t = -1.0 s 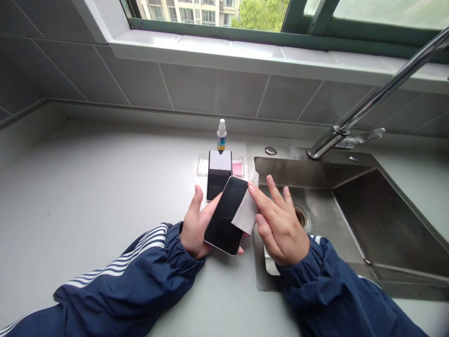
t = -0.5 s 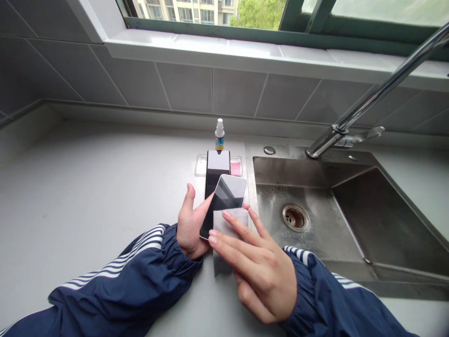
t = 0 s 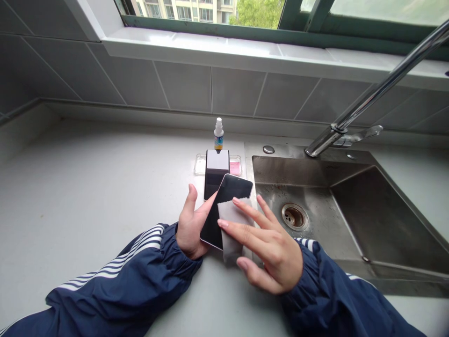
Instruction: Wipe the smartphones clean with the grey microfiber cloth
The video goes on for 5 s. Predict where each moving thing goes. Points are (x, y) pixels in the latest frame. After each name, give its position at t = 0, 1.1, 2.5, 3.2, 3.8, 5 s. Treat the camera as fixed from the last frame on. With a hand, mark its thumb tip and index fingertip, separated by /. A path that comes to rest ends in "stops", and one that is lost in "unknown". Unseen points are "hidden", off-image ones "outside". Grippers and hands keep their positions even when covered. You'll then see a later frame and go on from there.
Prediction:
lilac smartphone: (227, 213) (226, 213) (228, 220) (231, 215) (229, 227) (231, 218)
grey microfiber cloth: (235, 229) (239, 227) (250, 207) (226, 239) (242, 214) (224, 232)
left hand: (196, 185)/(233, 183) (196, 185)/(232, 183) (203, 187)/(243, 189) (203, 187)/(240, 190) (210, 189)/(247, 192) (203, 187)/(243, 197)
right hand: (243, 257)/(224, 223) (239, 260)/(229, 220) (261, 214)/(251, 185) (231, 266)/(211, 237) (249, 222)/(246, 189) (212, 276)/(209, 228)

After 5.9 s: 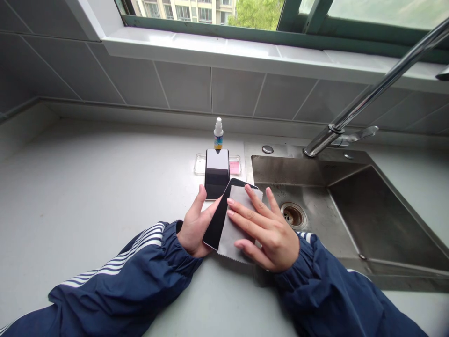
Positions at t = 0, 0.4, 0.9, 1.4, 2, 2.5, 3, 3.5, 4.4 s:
lilac smartphone: (230, 217) (224, 208) (224, 208) (222, 206) (218, 200) (233, 214) (231, 213) (230, 216) (232, 230)
grey microfiber cloth: (240, 223) (235, 210) (237, 210) (237, 207) (251, 232) (241, 219) (241, 203) (225, 227) (247, 196)
left hand: (205, 187)/(241, 188) (201, 185)/(228, 181) (208, 189)/(228, 178) (205, 186)/(227, 177) (201, 184)/(227, 180) (216, 191)/(242, 187) (214, 190)/(242, 190) (206, 187)/(246, 200) (219, 194)/(254, 205)
right hand: (239, 240)/(228, 215) (258, 209)/(262, 202) (250, 213)/(248, 200) (246, 218)/(245, 199) (263, 230)/(261, 217) (253, 213)/(249, 201) (229, 242)/(230, 199) (221, 288)/(212, 228) (243, 226)/(240, 192)

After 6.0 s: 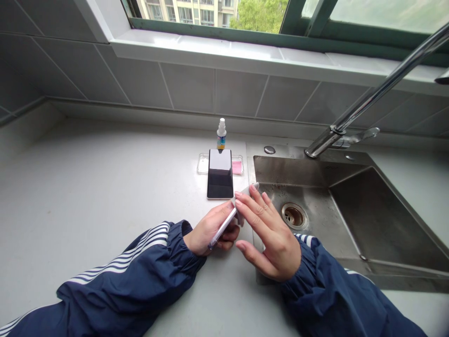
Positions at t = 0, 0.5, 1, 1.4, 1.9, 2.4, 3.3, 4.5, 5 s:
lilac smartphone: (230, 218) (231, 218) (231, 217) (228, 222) (229, 223) (229, 232) (234, 230) (225, 234) (230, 221)
grey microfiber cloth: (245, 201) (221, 235) (222, 233) (245, 204) (252, 196) (248, 199) (248, 214) (247, 201) (215, 251)
right hand: (241, 240)/(238, 202) (219, 297)/(204, 249) (221, 284)/(206, 248) (240, 237)/(236, 206) (253, 222)/(251, 190) (254, 225)/(249, 191) (269, 285)/(253, 217) (259, 246)/(249, 200) outside/(212, 264)

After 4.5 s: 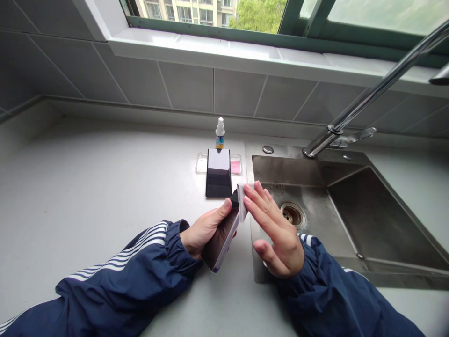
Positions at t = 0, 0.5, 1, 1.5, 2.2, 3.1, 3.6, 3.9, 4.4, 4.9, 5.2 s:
lilac smartphone: (223, 233) (228, 220) (220, 236) (222, 234) (233, 220) (221, 202) (219, 197) (220, 195) (221, 198) (225, 203) (229, 204)
grey microfiber cloth: (245, 200) (214, 250) (239, 207) (246, 197) (244, 200) (242, 213) (228, 215) (221, 220) (234, 211) (243, 210) (241, 206)
left hand: (233, 196)/(237, 223) (231, 194)/(238, 222) (230, 200)/(228, 236) (234, 198)/(240, 224) (234, 205)/(247, 204) (222, 194)/(234, 188) (216, 190)/(230, 184) (217, 191)/(232, 185) (221, 190)/(234, 187) (227, 195)/(235, 189) (229, 197)/(237, 189)
right hand: (257, 245)/(247, 200) outside/(210, 263) (249, 250)/(239, 207) (255, 227)/(250, 193) (251, 239)/(247, 193) (244, 259)/(246, 214) (229, 250)/(222, 220) (227, 254)/(218, 225) (238, 242)/(236, 213) (256, 229)/(241, 205) (252, 235)/(240, 197)

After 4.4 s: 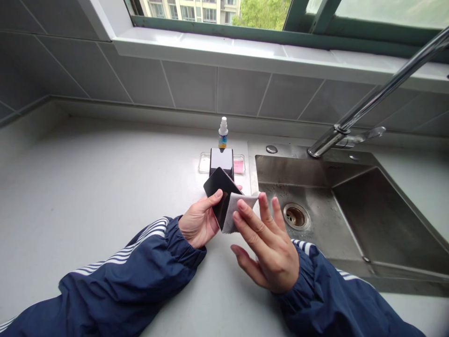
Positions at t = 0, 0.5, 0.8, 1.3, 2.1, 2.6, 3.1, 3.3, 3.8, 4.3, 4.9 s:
lilac smartphone: (224, 198) (228, 203) (231, 204) (226, 220) (230, 232) (228, 225) (229, 226) (232, 231) (229, 234) (233, 228) (232, 235)
grey microfiber cloth: (237, 211) (246, 210) (244, 206) (228, 219) (241, 203) (241, 217) (240, 216) (247, 201) (236, 208) (231, 222) (243, 203)
left hand: (224, 190)/(237, 186) (229, 195)/(238, 188) (232, 197)/(240, 189) (227, 199)/(241, 195) (226, 194)/(257, 227) (223, 192)/(258, 211) (222, 192)/(256, 206) (227, 195)/(263, 224) (224, 198)/(259, 211) (216, 191)/(257, 206) (219, 194)/(265, 221)
right hand: (241, 242)/(239, 213) (259, 230)/(244, 205) (255, 235)/(243, 197) (232, 269)/(228, 216) (242, 229)/(239, 197) (247, 234)/(234, 215) (241, 242)/(234, 213) (245, 230)/(243, 198) (234, 245)/(231, 205) (230, 253)/(222, 219) (245, 227)/(240, 199)

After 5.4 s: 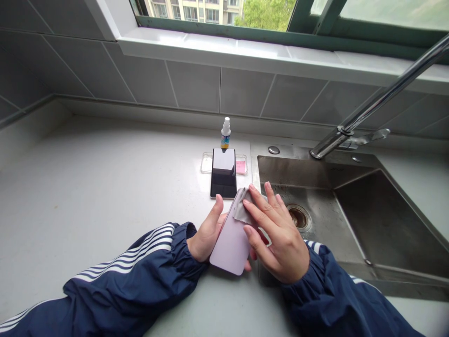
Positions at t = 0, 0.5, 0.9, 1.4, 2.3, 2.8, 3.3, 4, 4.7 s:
lilac smartphone: (235, 232) (234, 230) (234, 228) (233, 230) (235, 230) (232, 224) (233, 229) (228, 216) (234, 228)
grey microfiber cloth: (247, 207) (247, 203) (247, 203) (247, 208) (243, 211) (247, 206) (251, 202) (235, 245) (254, 199)
left hand: (220, 194)/(266, 221) (216, 192)/(260, 217) (217, 192)/(259, 206) (220, 194)/(262, 212) (220, 194)/(259, 206) (216, 190)/(256, 200) (221, 194)/(260, 206) (212, 189)/(251, 200) (218, 193)/(260, 213)
right hand: (253, 226)/(245, 201) (252, 227)/(244, 199) (247, 231)/(241, 199) (250, 229)/(242, 199) (239, 244)/(233, 208) (241, 237)/(238, 202) (248, 232)/(244, 200) (231, 279)/(221, 249) (245, 233)/(248, 193)

